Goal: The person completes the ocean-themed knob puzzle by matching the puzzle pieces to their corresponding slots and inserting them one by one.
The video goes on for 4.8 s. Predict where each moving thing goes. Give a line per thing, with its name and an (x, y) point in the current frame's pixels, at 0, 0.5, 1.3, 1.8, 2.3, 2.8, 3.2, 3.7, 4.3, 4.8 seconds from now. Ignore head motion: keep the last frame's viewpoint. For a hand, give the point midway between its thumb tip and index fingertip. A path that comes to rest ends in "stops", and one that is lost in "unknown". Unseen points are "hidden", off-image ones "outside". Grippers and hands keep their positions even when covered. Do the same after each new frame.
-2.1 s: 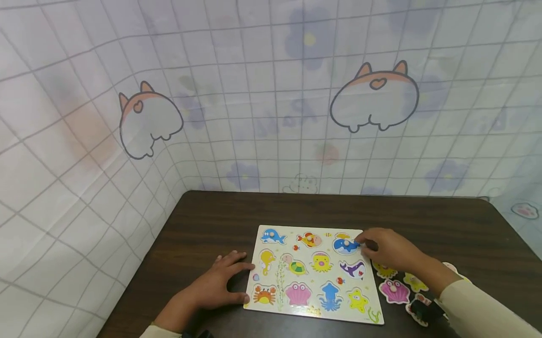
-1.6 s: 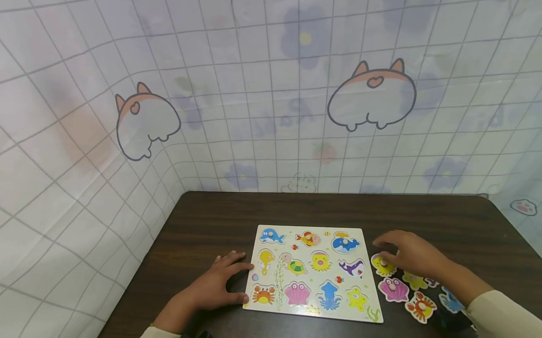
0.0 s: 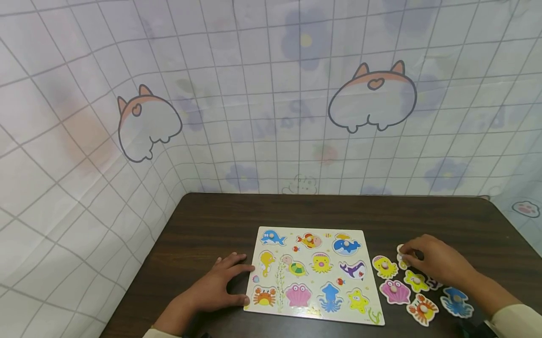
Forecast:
yellow seahorse puzzle piece: (403, 257) (393, 250) (367, 249) (351, 252) (337, 252) (325, 253) (317, 255) (308, 256) (297, 260) (289, 261)
right hand: (394, 254) (385, 248) (359, 247) (344, 248) (332, 249) (322, 252) (314, 251) (305, 252) (295, 255) (287, 256)

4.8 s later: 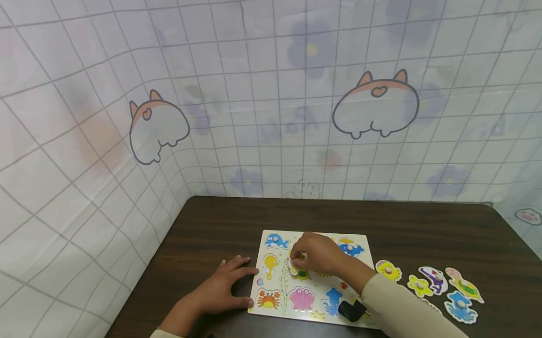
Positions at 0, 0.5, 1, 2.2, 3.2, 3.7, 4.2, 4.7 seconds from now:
yellow seahorse puzzle piece: (293, 264) (285, 266) (277, 268) (269, 269) stops
right hand: (290, 259) (282, 261) (275, 262) (266, 264) (289, 266) (302, 266) (316, 265) (330, 264)

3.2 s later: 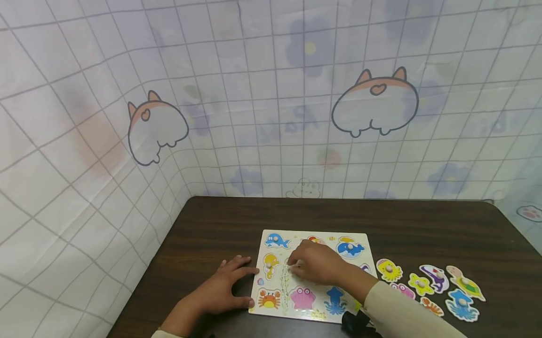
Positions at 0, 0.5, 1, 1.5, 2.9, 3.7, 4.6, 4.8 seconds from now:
right hand: (289, 265) (302, 265) (317, 264) (330, 264) (372, 263) (392, 268) (413, 272) (418, 272)

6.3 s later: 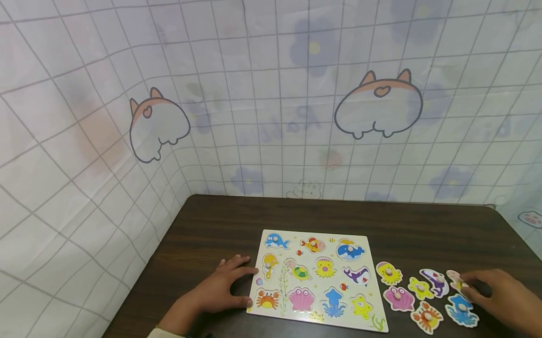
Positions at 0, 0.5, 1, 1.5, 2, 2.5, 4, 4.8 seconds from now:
green turtle puzzle piece: (461, 284) (459, 283) (449, 278) (428, 274) (414, 272) (401, 270) (366, 271) (347, 271)
right hand: (450, 281) (453, 284) (442, 277) (423, 275) (410, 271) (397, 272) (364, 269) (345, 269)

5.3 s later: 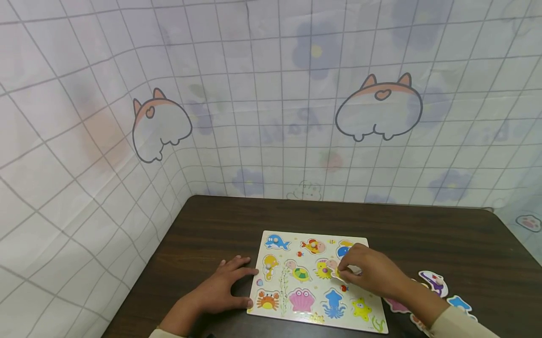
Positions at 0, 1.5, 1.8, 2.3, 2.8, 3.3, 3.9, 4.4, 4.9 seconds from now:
green turtle puzzle piece: (337, 271) (310, 272) (306, 272) (300, 272) stops
right hand: (336, 270) (308, 268) (305, 268) (300, 267) (296, 268) (295, 269) (304, 269) (319, 271) (336, 269)

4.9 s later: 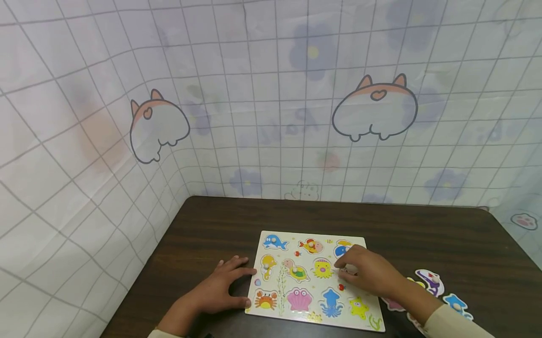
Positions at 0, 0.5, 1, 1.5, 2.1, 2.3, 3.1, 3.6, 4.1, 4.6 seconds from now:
yellow octopus puzzle piece: (385, 273) (385, 273) (385, 273) (384, 273) (384, 272) (382, 271) (368, 271) (356, 271) (345, 269) (336, 269)
right hand: (333, 268) (352, 269) (366, 270) (376, 269) (378, 271) (376, 269) (362, 267) (352, 267) (341, 267) (333, 266)

